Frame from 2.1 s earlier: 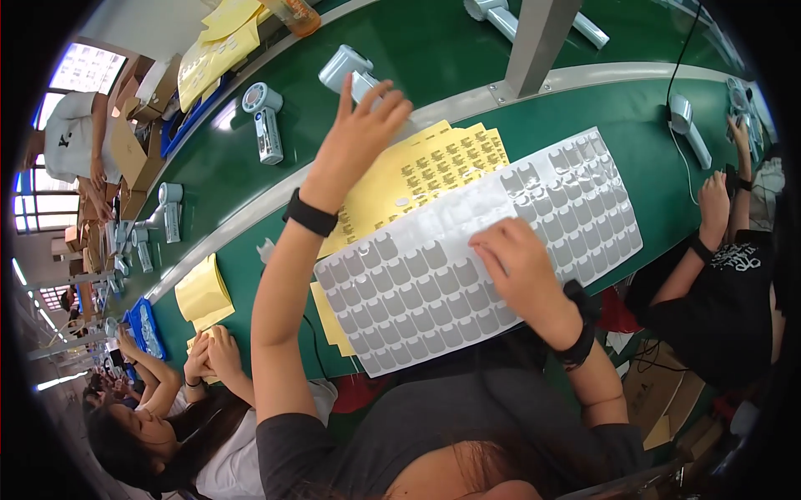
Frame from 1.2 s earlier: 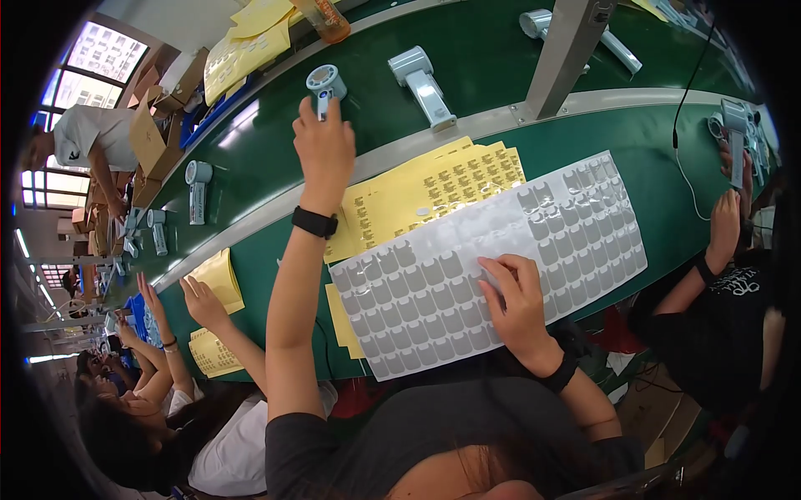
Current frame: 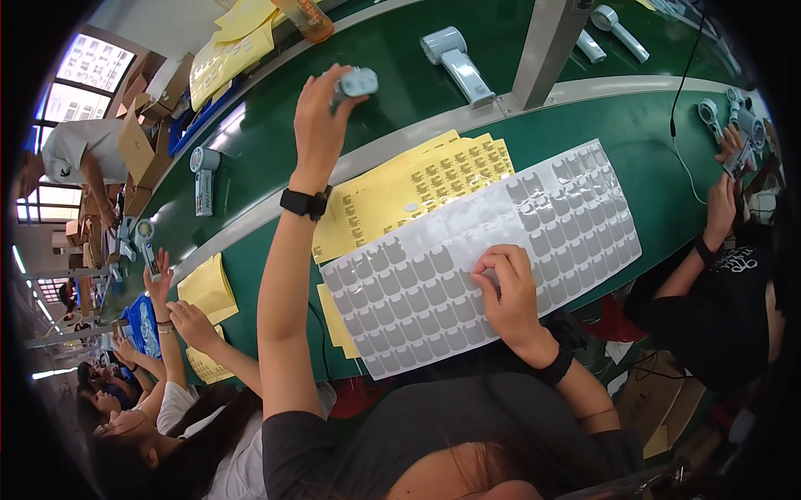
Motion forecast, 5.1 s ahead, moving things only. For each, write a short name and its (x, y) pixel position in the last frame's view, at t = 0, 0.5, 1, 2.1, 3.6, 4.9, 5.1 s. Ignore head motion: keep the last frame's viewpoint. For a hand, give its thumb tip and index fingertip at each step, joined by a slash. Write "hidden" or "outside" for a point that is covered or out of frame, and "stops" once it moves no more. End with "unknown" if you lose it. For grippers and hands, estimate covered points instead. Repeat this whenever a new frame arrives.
light blue handheld fan: (355, 85) (409, 158) (482, 201) (483, 201) (353, 86) (408, 62) (408, 62)
light blue handheld fan: (204, 179) (204, 179) (204, 179) (204, 179) (204, 179) (324, 81) (329, 89)
gray sticker: hidden (500, 280) (507, 240) (498, 232) hidden hidden hidden
left hand: (356, 95)/(351, 74) (438, 162)/(392, 118) (477, 234)/(498, 191) (484, 234)/(503, 191) (373, 129)/(365, 89) (338, 113)/(314, 95) (327, 100)/(311, 88)
right hand: (481, 274)/(483, 268) (509, 276)/(521, 264) (514, 235)/(558, 200) (507, 228)/(554, 198) (456, 258)/(449, 247) (466, 248)/(479, 230) (470, 249)/(479, 237)

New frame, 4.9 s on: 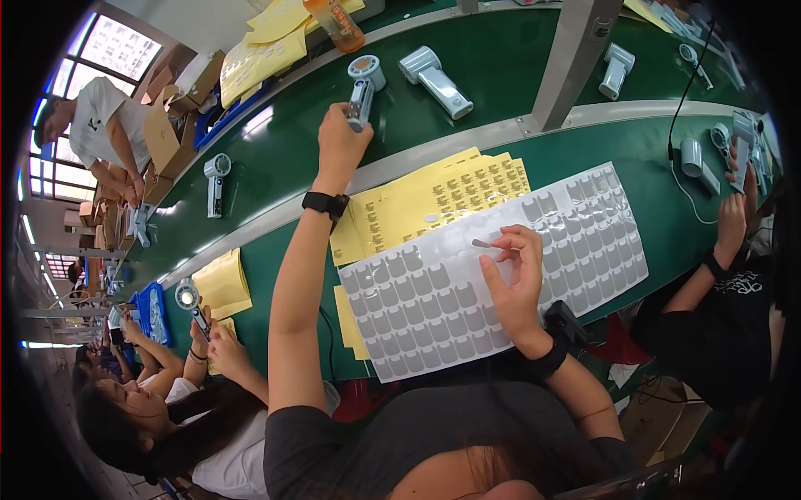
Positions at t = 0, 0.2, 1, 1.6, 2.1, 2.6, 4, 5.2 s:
light blue handheld fan: (362, 91) (370, 99) (486, 210) (485, 210) (483, 211) (487, 212) (515, 60) (515, 60)
light blue handheld fan: (217, 184) (217, 184) (217, 184) (217, 184) (217, 184) (217, 184) (304, 118) (458, 214)
gray sticker: (483, 244) (481, 253) (501, 246) (500, 246) (497, 245) (492, 245) hidden hidden
left hand: (369, 124)/(348, 104) (361, 110)/(347, 97) (494, 241)/(496, 204) (497, 243)/(504, 209) (497, 244)/(502, 210) (495, 246)/(499, 212) (315, 145)/(280, 126) (473, 220)/(467, 190)
right hand: (484, 261)/(496, 244) (487, 262)/(496, 251) (511, 242)/(547, 207) (508, 244)/(547, 208) (502, 243)/(545, 210) (500, 230)/(508, 207) (480, 299)/(476, 293) (509, 251)/(536, 215)

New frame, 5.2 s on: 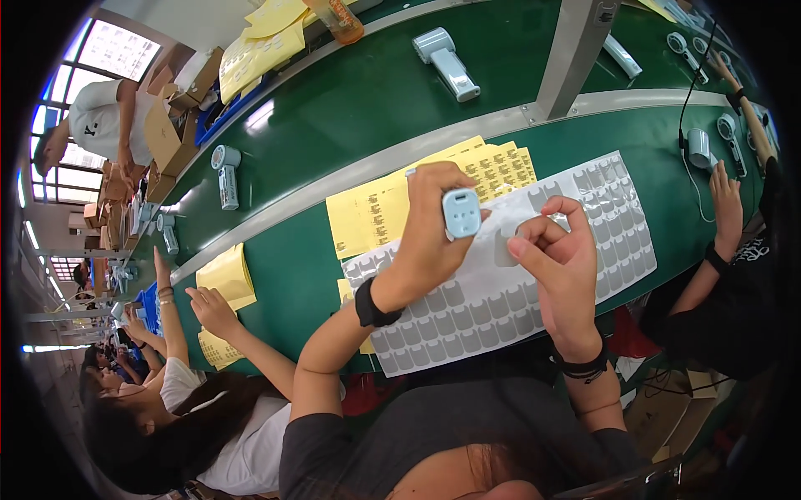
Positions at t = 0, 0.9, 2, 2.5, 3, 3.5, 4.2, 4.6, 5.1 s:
light blue handheld fan: (457, 210) (447, 211) (365, 112) (492, 40) stops
light blue handheld fan: (227, 175) (227, 175) (227, 175) (276, 137) (298, 128) (449, 205) (460, 204) (465, 204) (474, 215)
gray sticker: (506, 250) (475, 240) hidden hidden hidden hidden hidden hidden hidden
gray sticker: hidden hidden hidden hidden (444, 270) (511, 246) (488, 236) (487, 235) (485, 253)
left hand: (475, 212)/(467, 181) (484, 234)/(480, 199) (404, 142)/(423, 132) (316, 132)/(301, 100) (303, 125)/(280, 115) (498, 223)/(481, 187) unknown
right hand: (513, 244)/(540, 206) (483, 239)/(524, 201) (463, 255)/(463, 248) (461, 270)/(451, 260) (454, 270)/(458, 263) (520, 237)/(541, 204) (496, 234)/(533, 183) (491, 233)/(534, 192) (495, 241)/(515, 203)

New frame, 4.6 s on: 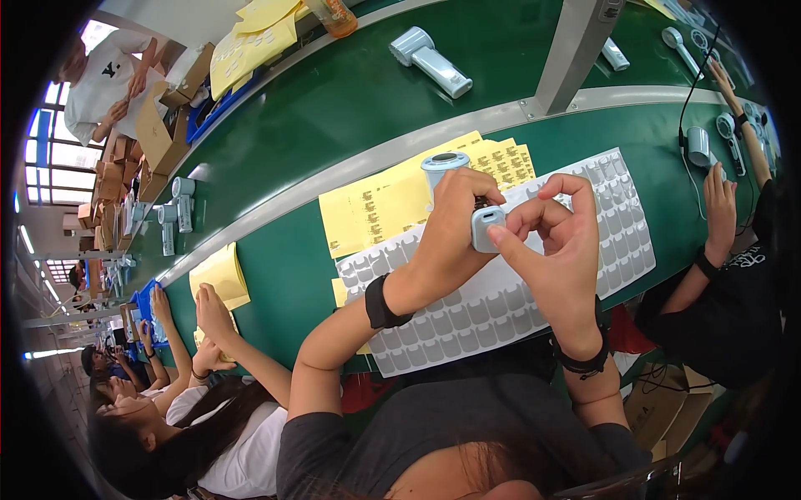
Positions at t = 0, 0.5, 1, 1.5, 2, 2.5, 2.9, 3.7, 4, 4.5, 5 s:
light blue handheld fan: (471, 206) (480, 217) (355, 117) (360, 89) stops
light blue handheld fan: (184, 203) (184, 203) (184, 203) (184, 203) (184, 203) (184, 203) (184, 203) (338, 158) (430, 209) stops
gray sticker: (488, 235) (485, 252) hidden hidden hidden hidden hidden hidden hidden hidden hidden
gray sticker: hidden hidden hidden hidden hidden hidden (530, 283) (513, 280) (489, 240) (461, 228) (459, 227)
left hand: (508, 232)/(497, 197) (495, 248)/(501, 218) (405, 142)/(400, 123) (413, 128)/(395, 95) (502, 425)/(536, 473) (467, 324)/(537, 270) (253, 156)/(234, 148) (381, 143)/(330, 138) (484, 199)/(467, 179) (480, 215)/(465, 191) unknown
right hand: (492, 233)/(536, 191) (496, 240)/(516, 201) (531, 271)/(531, 270) (540, 293)/(526, 286) (528, 304)/(525, 296) (525, 295)/(528, 287) (542, 290)/(544, 284) (522, 281)/(531, 271) (503, 236)/(525, 184) (473, 225)/(509, 180) (467, 225)/(507, 183)

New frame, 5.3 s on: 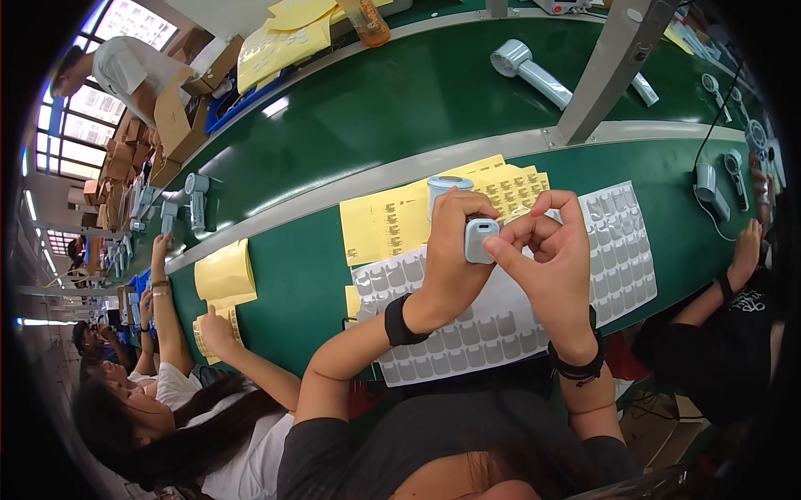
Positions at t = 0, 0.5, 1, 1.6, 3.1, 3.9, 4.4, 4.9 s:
light blue handheld fan: (469, 222) (488, 227) (381, 101) (582, 49) stops
light blue handheld fan: (196, 200) (196, 200) (196, 200) (196, 200) (451, 166) (509, 230) stops
gray sticker: hidden hidden hidden hidden (572, 244) (515, 258) stops
left hand: (501, 237)/(490, 212) (508, 255)/(501, 217) (408, 130)/(409, 113) (402, 169)/(390, 128) (463, 165)/(426, 141) (512, 244)/(516, 220) (510, 256)/(517, 222) (512, 247)/(518, 223)
right hand: (491, 243)/(530, 208) (504, 238)/(520, 214) (584, 251)/(576, 242) (576, 247)/(571, 237) (577, 250)/(584, 246) (523, 254)/(560, 219) stops

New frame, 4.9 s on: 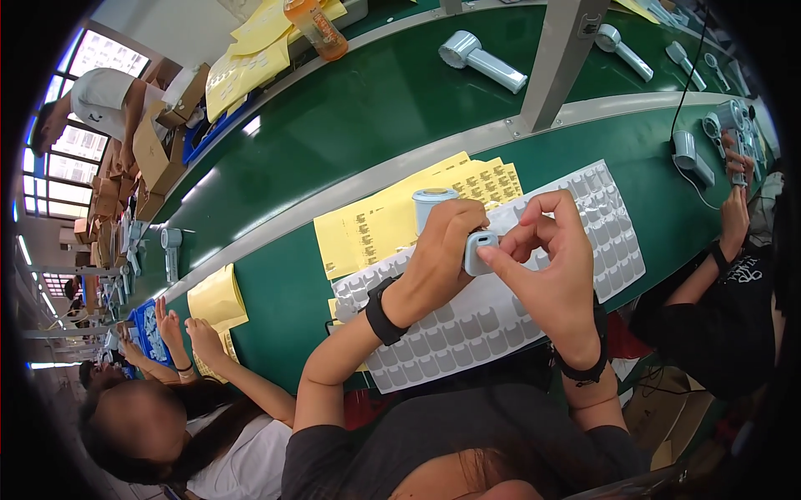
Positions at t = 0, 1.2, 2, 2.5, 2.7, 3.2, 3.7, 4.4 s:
light blue handheld fan: (464, 232) (377, 103) stops
light blue handheld fan: (171, 252) (171, 252) (171, 252) (171, 252) (187, 233) (187, 218) (301, 226) (434, 250)
gray sticker: hidden hidden (545, 204) (550, 203) (550, 204) (552, 203) (529, 239) (458, 269)
left hand: (484, 244)/(483, 220) (406, 146)/(404, 114) (481, 265)/(477, 210) (286, 175)/(256, 162) (220, 223)/(191, 227) (212, 213)/(198, 218) (413, 189)/(373, 165) (478, 245)/(459, 230)
right hand: (485, 250)/(526, 218) (552, 210)/(548, 196) (551, 204)/(557, 200) (558, 205)/(567, 199) (557, 203)/(564, 198) (558, 202)/(566, 196) (526, 243)/(555, 224) (468, 268)/(513, 240)

